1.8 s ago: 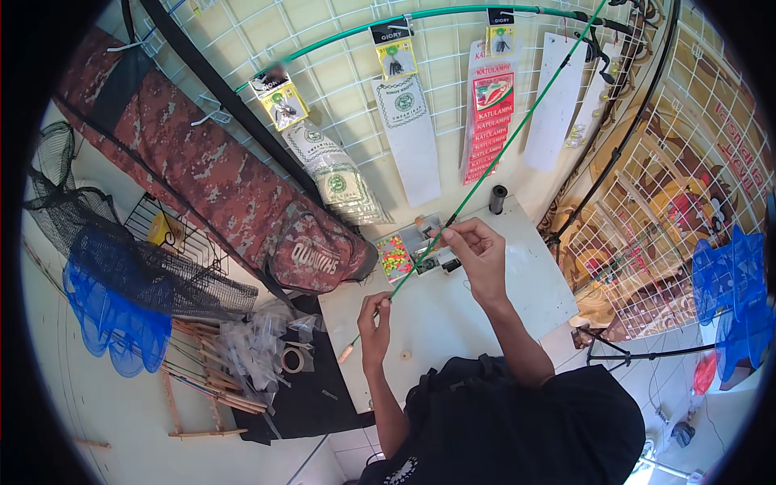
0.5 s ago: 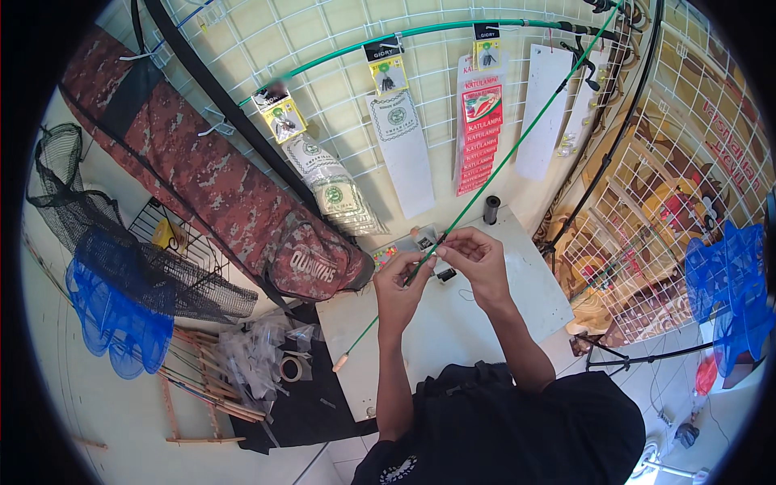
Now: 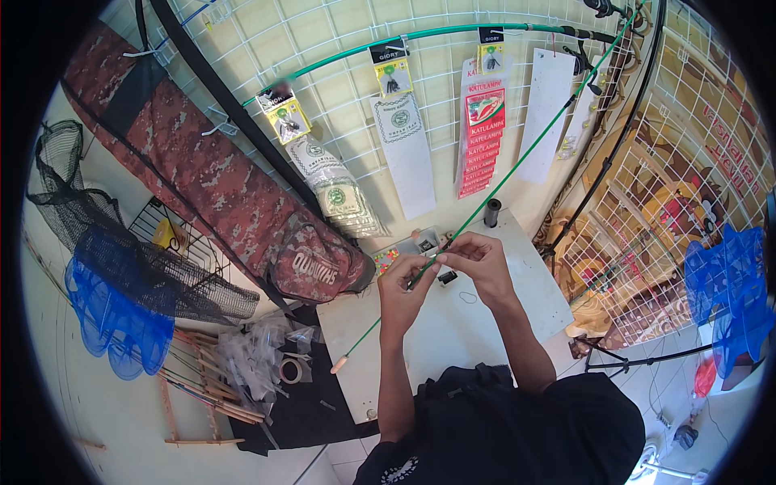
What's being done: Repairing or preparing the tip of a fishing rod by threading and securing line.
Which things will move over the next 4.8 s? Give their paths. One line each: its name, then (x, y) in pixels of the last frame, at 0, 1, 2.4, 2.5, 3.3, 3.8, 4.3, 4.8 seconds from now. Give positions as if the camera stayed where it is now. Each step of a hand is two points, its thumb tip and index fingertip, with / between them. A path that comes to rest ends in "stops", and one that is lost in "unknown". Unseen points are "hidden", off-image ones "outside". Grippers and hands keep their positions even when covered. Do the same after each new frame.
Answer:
right hand: (445, 259)/(443, 247) (443, 250)/(476, 245) (447, 250)/(449, 239) (447, 250)/(449, 239) (452, 251)/(460, 238) (459, 253)/(464, 251) (536, 194)/(543, 189) (559, 154)/(555, 152)

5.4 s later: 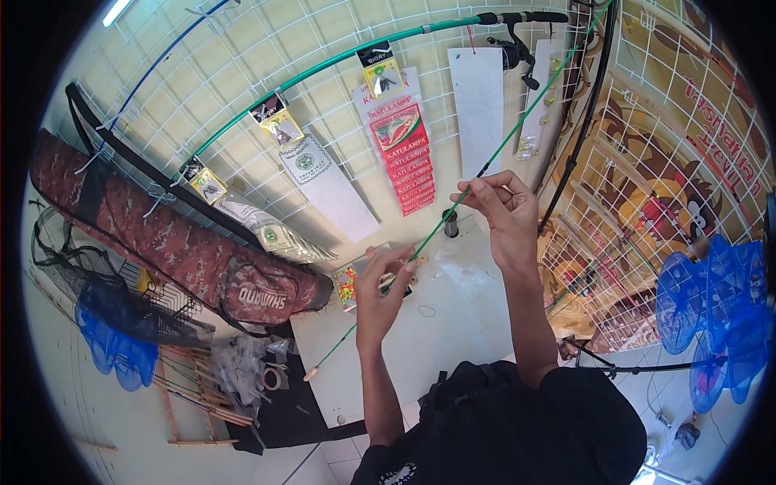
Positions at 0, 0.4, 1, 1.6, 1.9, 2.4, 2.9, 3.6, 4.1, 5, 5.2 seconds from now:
thin green fishing rod with wooden handle: (452, 211) (471, 255) (454, 280) (421, 292) (430, 285) (443, 274) (447, 270) stops
left hand: (411, 264)/(408, 248) (400, 302)/(395, 292) (376, 336)/(377, 328) (338, 369)/(337, 360) (351, 363)/(348, 351) (433, 286)/(431, 274) (431, 286)/(430, 284) stops
right hand: (477, 184)/(476, 185) (522, 209)/(522, 213) (538, 219)/(537, 222) (452, 266)/(450, 269) (448, 268)/(448, 273) (446, 276)/(446, 276) (447, 277)/(448, 276) (445, 276)/(459, 273) (454, 273)/(466, 259) (474, 259)/(476, 257) (500, 237)/(502, 235)

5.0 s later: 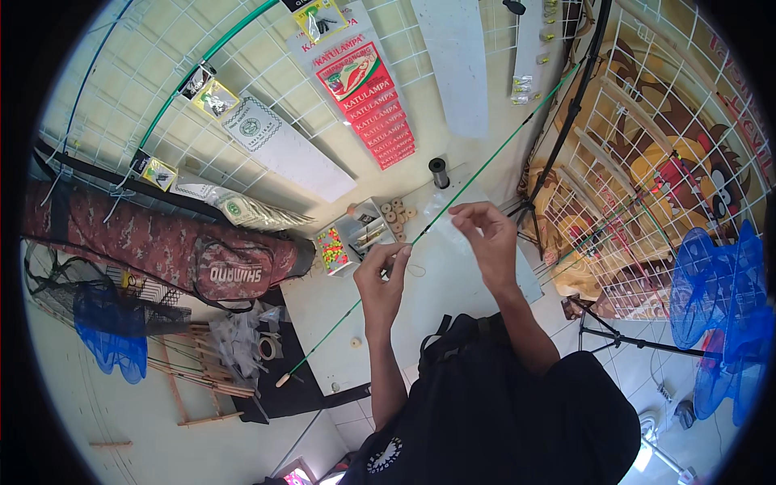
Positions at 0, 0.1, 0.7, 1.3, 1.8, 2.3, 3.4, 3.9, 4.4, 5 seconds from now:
thin green fishing rod with wooden handle: (427, 228) (426, 230) (432, 228) (432, 228) (431, 228) (432, 229) (426, 229) (423, 241) (434, 258) (421, 276)
left hand: (406, 250)/(405, 248) (408, 251)/(406, 249) (410, 251)/(409, 249) (412, 251)/(411, 249) (410, 250)/(409, 248) (411, 251)/(410, 249) (405, 251)/(403, 250) (406, 258)/(404, 257) (426, 269)/(425, 264) (320, 348)/(319, 353)
right hand: (454, 220)/(456, 217) (485, 193)/(487, 191) (517, 141)/(540, 144) (524, 134)/(543, 143) (521, 139)/(540, 148) (523, 134)/(533, 126) (576, 141)/(575, 140) (601, 160)/(599, 158) (519, 177)/(515, 177) (522, 181)/(520, 181)

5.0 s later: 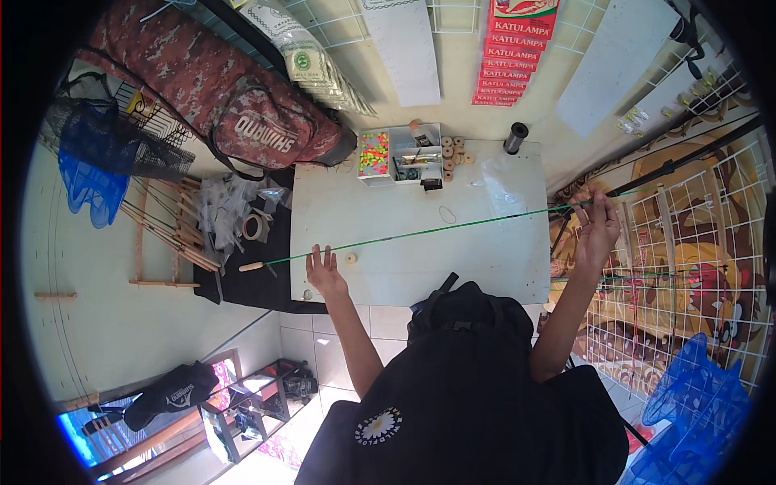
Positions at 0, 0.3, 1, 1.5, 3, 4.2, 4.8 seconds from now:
thin green fishing rod with wooden handle: (461, 224) (462, 230) (449, 221) (483, 223) (499, 230) stops
left hand: (314, 249)/(308, 252) (307, 255)/(298, 255) (294, 257)/(280, 264) (522, 206)/(526, 190) (537, 226)/(539, 217) (535, 225)/(534, 217) unknown
right hand: (600, 195)/(597, 194) (581, 198)/(578, 196) (541, 195)/(536, 194) (545, 214)/(540, 209) (645, 203)/(651, 207) stops

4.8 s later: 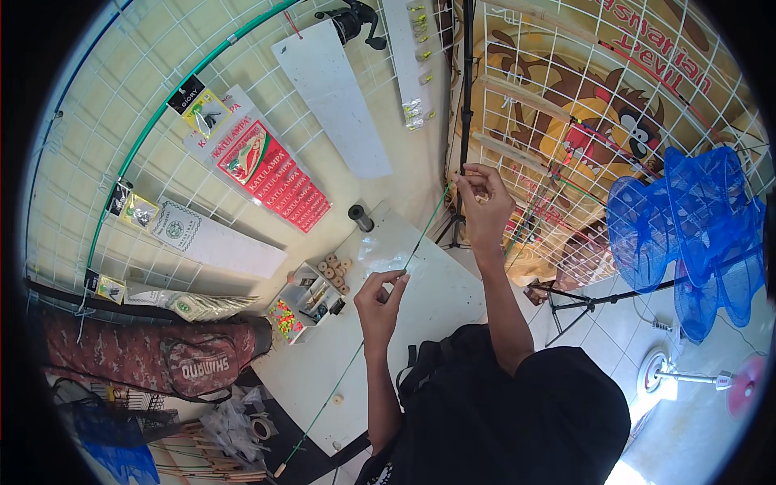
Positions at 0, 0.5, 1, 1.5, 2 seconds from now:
right hand: (456, 179)/(467, 169) (454, 179)/(465, 169) (456, 177)/(464, 170) (460, 179)/(466, 178) (471, 185)/(471, 185)

